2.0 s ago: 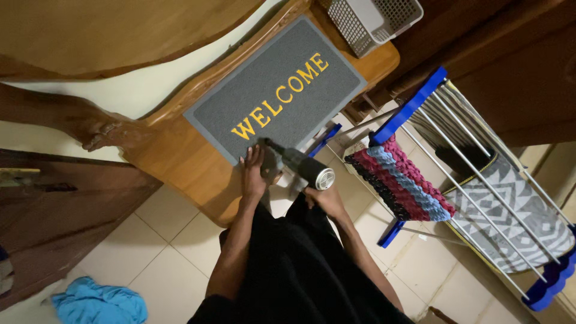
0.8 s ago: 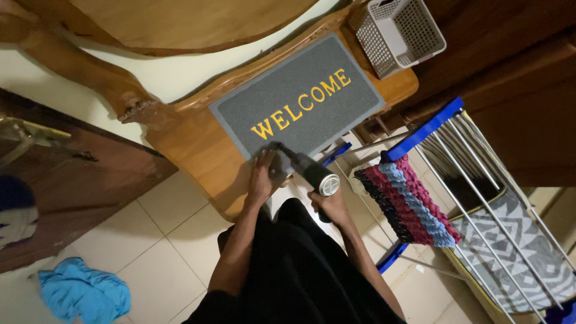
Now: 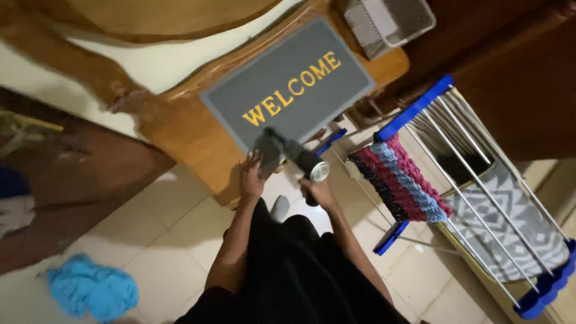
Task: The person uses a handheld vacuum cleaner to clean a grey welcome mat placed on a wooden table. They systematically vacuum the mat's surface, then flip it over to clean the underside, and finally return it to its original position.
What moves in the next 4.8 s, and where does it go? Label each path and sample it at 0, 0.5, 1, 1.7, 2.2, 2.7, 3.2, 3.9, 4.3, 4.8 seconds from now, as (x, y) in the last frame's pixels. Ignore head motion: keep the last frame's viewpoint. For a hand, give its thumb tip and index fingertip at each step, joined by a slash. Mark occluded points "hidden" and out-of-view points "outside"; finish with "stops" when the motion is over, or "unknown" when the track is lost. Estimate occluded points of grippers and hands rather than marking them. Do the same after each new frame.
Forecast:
black handheld vacuum cleaner: (303, 159) (297, 167) (273, 174) (264, 182) (258, 186) (255, 193) (268, 188) (267, 201) (301, 215) (287, 214)
left hand: (261, 171)/(261, 154) (247, 169)/(255, 155) (241, 170)/(246, 157) (231, 165)/(234, 162) (221, 153)/(227, 154) (217, 156)/(222, 158) (233, 172)/(234, 150) (227, 174)/(234, 150) (232, 177)/(233, 151) (232, 177)/(231, 151)
right hand: (300, 181)/(303, 184) (287, 187)/(290, 188) (262, 193)/(266, 195) (253, 203)/(254, 204) (249, 208)/(253, 209) (247, 215)/(261, 188) (257, 210)/(265, 200) (259, 224)/(263, 222) (290, 236)/(292, 239) (276, 233)/(278, 237)

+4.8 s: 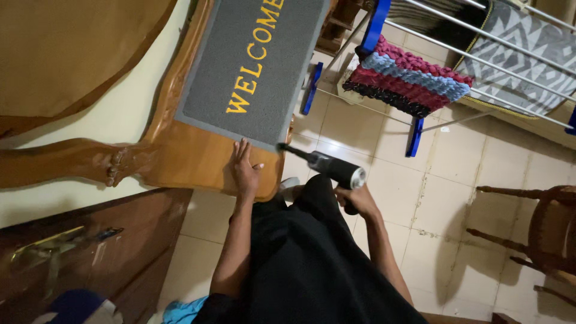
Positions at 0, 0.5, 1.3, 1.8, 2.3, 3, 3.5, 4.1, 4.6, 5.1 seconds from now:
black handheld vacuum cleaner: (335, 169) (304, 168) (326, 129) (325, 123) (328, 120) (326, 127) (332, 111) (332, 108) (334, 118) (322, 139)
left hand: (263, 165)/(249, 142) (260, 163)/(249, 142) (276, 152)/(258, 140) (284, 153)/(263, 143) (285, 148)/(265, 142) (280, 135)/(268, 128) unknown
right hand: (335, 191)/(339, 193) (309, 188)/(311, 155) (330, 148)/(331, 140) (332, 149)/(329, 132) (336, 143)/(330, 110) (339, 145)/(336, 134) (342, 132)/(341, 131) (342, 129)/(343, 129) (342, 138)/(347, 136) (341, 151)/(335, 142)

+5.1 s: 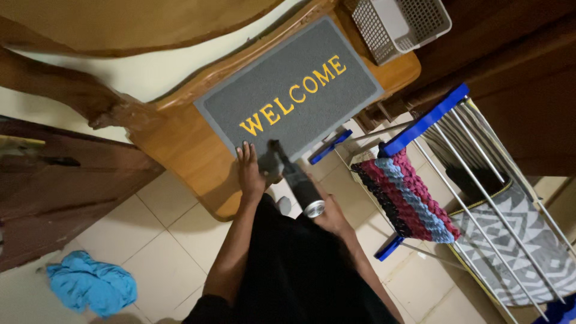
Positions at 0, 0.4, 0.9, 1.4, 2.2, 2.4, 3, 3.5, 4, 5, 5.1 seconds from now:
black handheld vacuum cleaner: (301, 187) (314, 178) (305, 179) (298, 183) (293, 166) (294, 165) (293, 165) (301, 168) (324, 180) stops
left hand: (264, 171)/(251, 145) (266, 172)/(252, 146) (279, 180)/(287, 179) (283, 161)/(289, 162) (280, 146)/(286, 153) (279, 148)/(286, 153) (277, 144)/(282, 148) (285, 150)/(289, 158) (263, 144)/(262, 136) (261, 147)/(255, 140) (261, 147)/(258, 137)
right hand: (310, 206)/(310, 196) (316, 204)/(318, 182) (308, 205)/(310, 181) (300, 201)/(304, 167) (294, 190)/(297, 155) (295, 191)/(298, 159) (287, 185)/(290, 189) (295, 190)/(297, 192) (323, 204)/(328, 211) (320, 201)/(325, 210) (318, 200)/(324, 210)

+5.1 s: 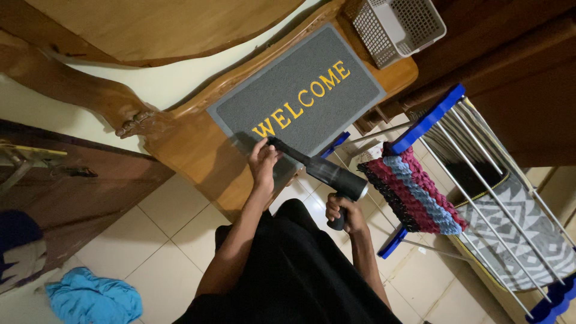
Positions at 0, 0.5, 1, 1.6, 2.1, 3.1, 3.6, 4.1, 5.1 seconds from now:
black handheld vacuum cleaner: (335, 177) (322, 182) (323, 184) (322, 184) (317, 190) (321, 187) (329, 180) (324, 190) (336, 183)
left hand: (273, 148)/(268, 139) (270, 144)/(271, 141) (270, 147)/(268, 147) (264, 150)/(265, 150) (265, 147)/(268, 149) (271, 148)/(274, 147) (278, 150)/(281, 149) (278, 167)/(273, 144) (300, 165)/(294, 138)
right hand: (334, 198)/(339, 207) (320, 198)/(324, 207) (320, 202)/(323, 209) (320, 200)/(323, 207) (312, 206)/(317, 207) (313, 202)/(320, 207) (320, 198)/(325, 203) (319, 211)/(322, 209) (341, 204)/(341, 191)

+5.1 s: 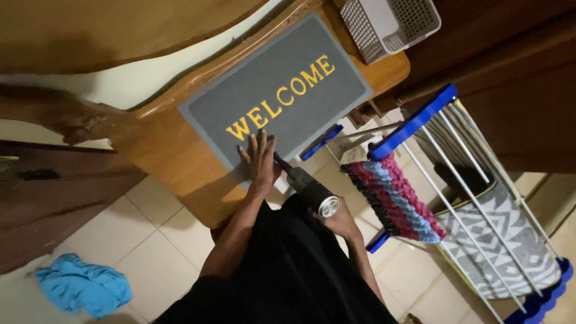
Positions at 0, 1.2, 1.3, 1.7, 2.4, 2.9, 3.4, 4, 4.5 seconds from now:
black handheld vacuum cleaner: (311, 190) (340, 154) (350, 147) (375, 118) (354, 133) (359, 110) (368, 118) (343, 140) (356, 134)
left hand: (279, 166)/(274, 138) (286, 149)/(272, 131) (287, 149)/(272, 131) (289, 149)/(273, 131) (290, 144)/(285, 127) (289, 144)/(285, 126) (291, 143)/(285, 125) (287, 146)/(285, 124) (291, 159)/(297, 164)
right hand: (314, 212)/(315, 199) (347, 178)/(345, 174) (356, 171)/(354, 167) (371, 147)/(373, 142) (360, 160)/(358, 147) (364, 137)/(363, 131) (365, 141)/(370, 137) (346, 163)/(352, 157) (353, 157)/(358, 147)

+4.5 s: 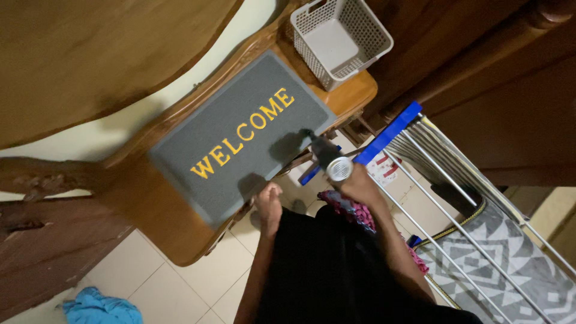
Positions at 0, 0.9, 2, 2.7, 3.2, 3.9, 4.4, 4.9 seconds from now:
black handheld vacuum cleaner: (329, 157) (293, 196) (305, 197) (280, 220) (265, 215) (248, 238) (246, 251) (260, 242)
left hand: (272, 187)/(280, 191) (274, 181)/(293, 179) (269, 197)/(274, 192) (230, 211)/(228, 207) (219, 215)/(217, 205) (214, 215)/(213, 206) (213, 216)/(211, 207) (210, 216)/(209, 216)
right hand: (329, 180)/(334, 170) (300, 218)/(298, 201) (304, 224)/(308, 207) (273, 243)/(281, 236) (260, 241)/(263, 236) (262, 266)/(261, 250) (249, 275)/(250, 265) (254, 266)/(260, 262)

